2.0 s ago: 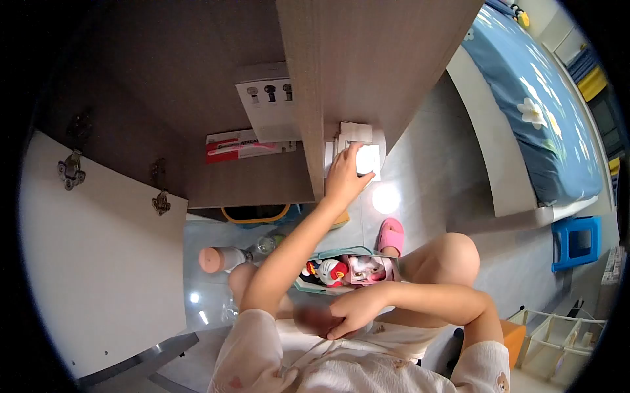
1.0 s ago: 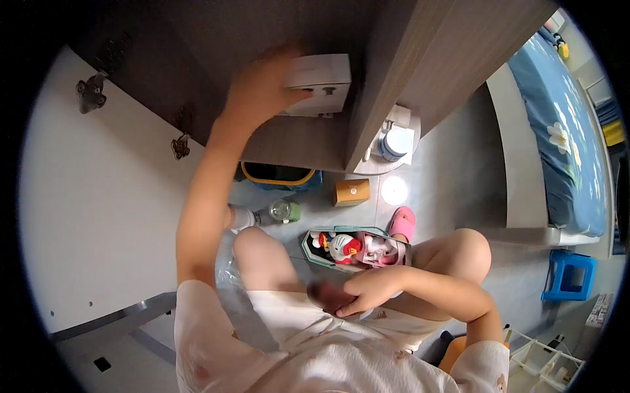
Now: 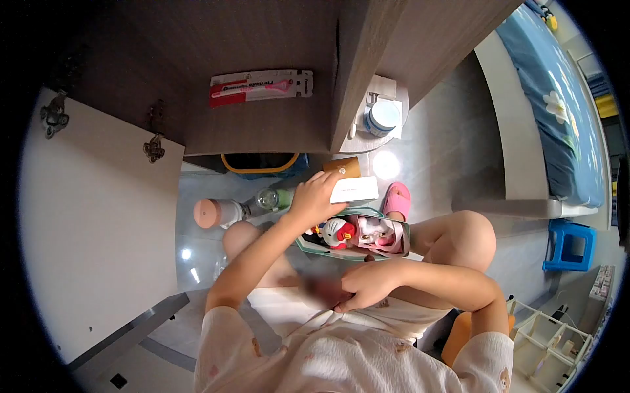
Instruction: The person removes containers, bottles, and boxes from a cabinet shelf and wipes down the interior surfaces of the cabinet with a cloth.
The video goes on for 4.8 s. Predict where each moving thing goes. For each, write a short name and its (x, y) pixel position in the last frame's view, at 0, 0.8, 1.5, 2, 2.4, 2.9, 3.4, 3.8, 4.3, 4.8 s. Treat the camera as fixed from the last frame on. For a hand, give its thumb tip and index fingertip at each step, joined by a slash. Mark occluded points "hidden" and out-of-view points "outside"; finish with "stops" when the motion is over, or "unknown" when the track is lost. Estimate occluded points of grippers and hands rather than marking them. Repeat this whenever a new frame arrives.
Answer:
white product box: (352, 191) (343, 199) (336, 200) stops
flat purple packet: (336, 54) (336, 54) (284, 85) (330, 57) (336, 50) (342, 71) (346, 70) (340, 57) (269, 130) (264, 139)
brown cloth: (323, 288) (326, 285) (320, 282) (323, 279) (321, 282) (330, 274) stops
left hand: (345, 203)/(342, 177) (334, 212)/(334, 191) (252, 114)/(250, 116) (316, 79)/(312, 67) (332, 81)/(331, 60) (325, 107)/(310, 81) (328, 110)/(311, 84) (320, 91)/(324, 66) (273, 156)/(279, 142) (272, 172)/(276, 156)
right hand: (340, 313)/(342, 304) (340, 310)/(353, 296) (329, 301)/(331, 293) (330, 300)/(331, 291) (330, 300)/(329, 293) (337, 287)/(342, 287) (341, 280)/(345, 280) (344, 281)/(349, 281) (341, 280)/(348, 282) (339, 284)/(343, 285)

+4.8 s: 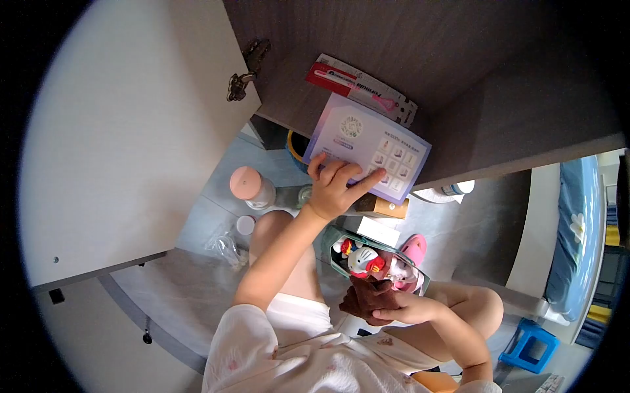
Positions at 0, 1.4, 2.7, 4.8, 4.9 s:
flat purple packet: (367, 148) (369, 93) (380, 56) (385, 78) (385, 76)
pink toothbrush pack: (362, 89) (362, 89) (362, 89) (376, 80) (376, 79)
brown cloth: (369, 301) (361, 312) (360, 310) (367, 312) (367, 313)
left hand: (363, 184)/(381, 173) (353, 105)/(369, 84) (380, 55)/(350, 49) (373, 85)/(384, 83) (373, 86)/(382, 84)
right hand: (375, 315)/(369, 315) (368, 334)/(358, 323) (364, 332)/(368, 324) (372, 333)/(372, 325) (373, 333)/(372, 325)

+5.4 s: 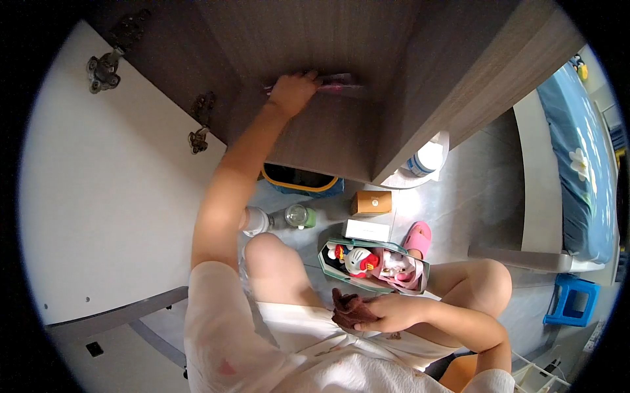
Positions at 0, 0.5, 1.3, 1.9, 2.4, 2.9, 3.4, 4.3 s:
flat purple packet: (323, 80) (168, 162) (229, 296) (223, 307) stops
pink toothbrush pack: (320, 88) (218, 168) (240, 297) (274, 321) stops
brown cloth: (351, 310) (341, 305) (328, 286) (330, 244) (328, 119) (317, 113) (269, 95) (254, 121)
left hand: (308, 88)/(315, 80) (210, 184)/(201, 174) (243, 306)/(234, 303) (233, 279)/(225, 273) (274, 274)/(252, 254) (278, 280)/(258, 260) (272, 280)/(251, 261) (276, 270)/(256, 252)
right hand: (357, 330)/(360, 320) (348, 323)/(359, 313) (333, 298)/(329, 283) (356, 236)/(337, 226) (307, 121)/(326, 112) (290, 98)/(320, 94) (240, 103)/(257, 83) (223, 138)/(233, 117)

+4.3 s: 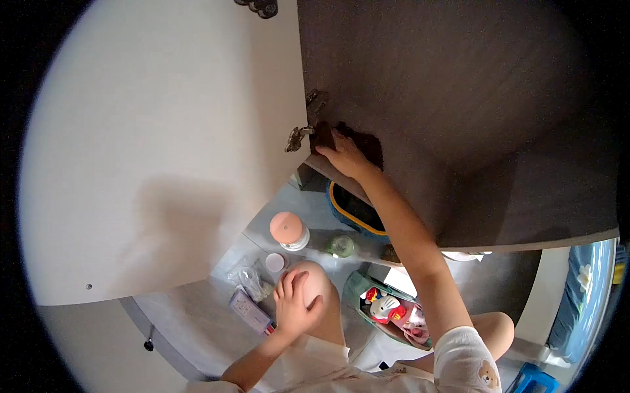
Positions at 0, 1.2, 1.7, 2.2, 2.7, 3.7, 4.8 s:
brown cloth: (352, 143) (342, 178) (354, 261) (354, 280) (336, 169) (356, 120) (364, 126)
blue bin with yellow rim: (354, 209) (354, 209) (354, 209) (354, 209) (354, 209) (361, 213) (371, 232)
left hand: (318, 299)/(306, 275) (317, 295)/(306, 274) (291, 280)/(329, 251) (348, 305)/(355, 281) (364, 188)/(351, 190) (382, 140)/(365, 121) (386, 147)/(365, 138)
right hand: (316, 147)/(328, 127) (360, 170)/(346, 170) (393, 235)/(357, 230) (417, 263)/(393, 254) (455, 308)/(444, 299) (375, 243)/(377, 225) (380, 263)/(381, 258)

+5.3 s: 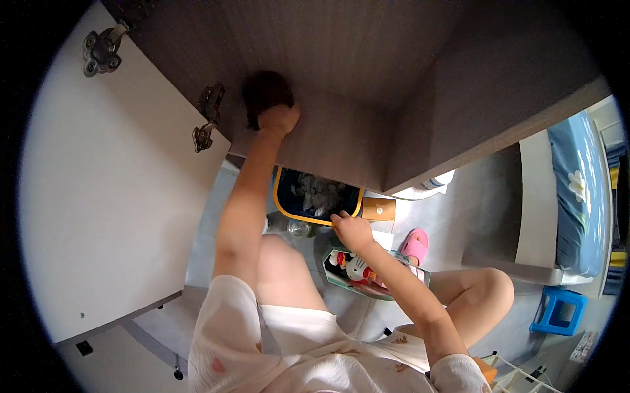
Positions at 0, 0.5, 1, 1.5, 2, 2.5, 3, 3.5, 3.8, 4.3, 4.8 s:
brown cloth: (267, 94) (316, 102) (376, 116) (377, 115) (370, 140) (365, 169) (364, 178) (319, 178) (272, 152) (281, 109) (328, 130)
blue bin with yellow rim: (317, 196) (323, 199) (341, 202) (338, 204) (338, 216) stops
left hand: (297, 100)/(279, 90) (340, 120)/(330, 115) (387, 131)/(386, 113) (378, 141)/(376, 132) (370, 165)/(377, 149) (369, 195)/(382, 180) (360, 196)/(357, 183) (304, 191)/(303, 195) (254, 165)/(259, 162) (295, 122)/(285, 120) (332, 149)/(319, 147)
right hand: (336, 227)/(336, 220) (331, 228)/(339, 225) (337, 228)/(345, 227) (341, 230)/(346, 222) (360, 243)/(360, 234) (390, 287)/(390, 276) (376, 293)/(378, 279) (373, 294)/(378, 281) (372, 294)/(378, 281) (377, 288)/(381, 275) (377, 288)/(382, 276)

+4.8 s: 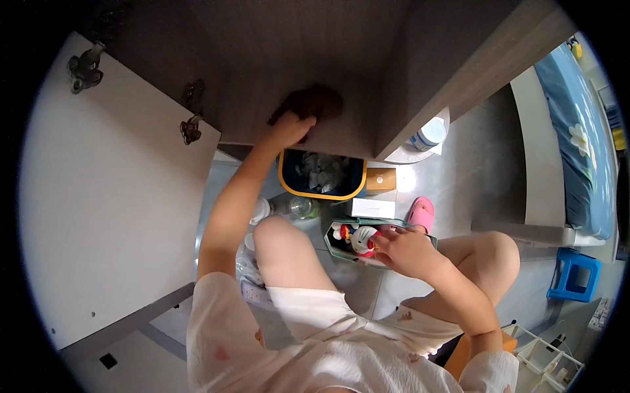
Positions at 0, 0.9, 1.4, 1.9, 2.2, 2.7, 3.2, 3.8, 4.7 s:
brown cloth: (311, 104) (274, 182) (280, 187) (278, 188) (277, 193) (279, 189) (284, 185) (283, 191) (277, 195)
left hand: (318, 121)/(306, 123) (280, 198)/(283, 194) (285, 204)/(294, 206) (286, 207)/(289, 202) (292, 216)/(292, 198) (300, 207)/(301, 186) (288, 201)/(285, 188) (287, 204)/(288, 190) (282, 209)/(281, 199)
right hand: (380, 257)/(384, 244) (315, 193)/(320, 178) (301, 180)/(304, 170) (322, 168)/(323, 171) (328, 169)/(337, 173) (304, 204)/(303, 180) (299, 192)/(302, 172) (294, 197)/(292, 189) (289, 195)/(290, 189)

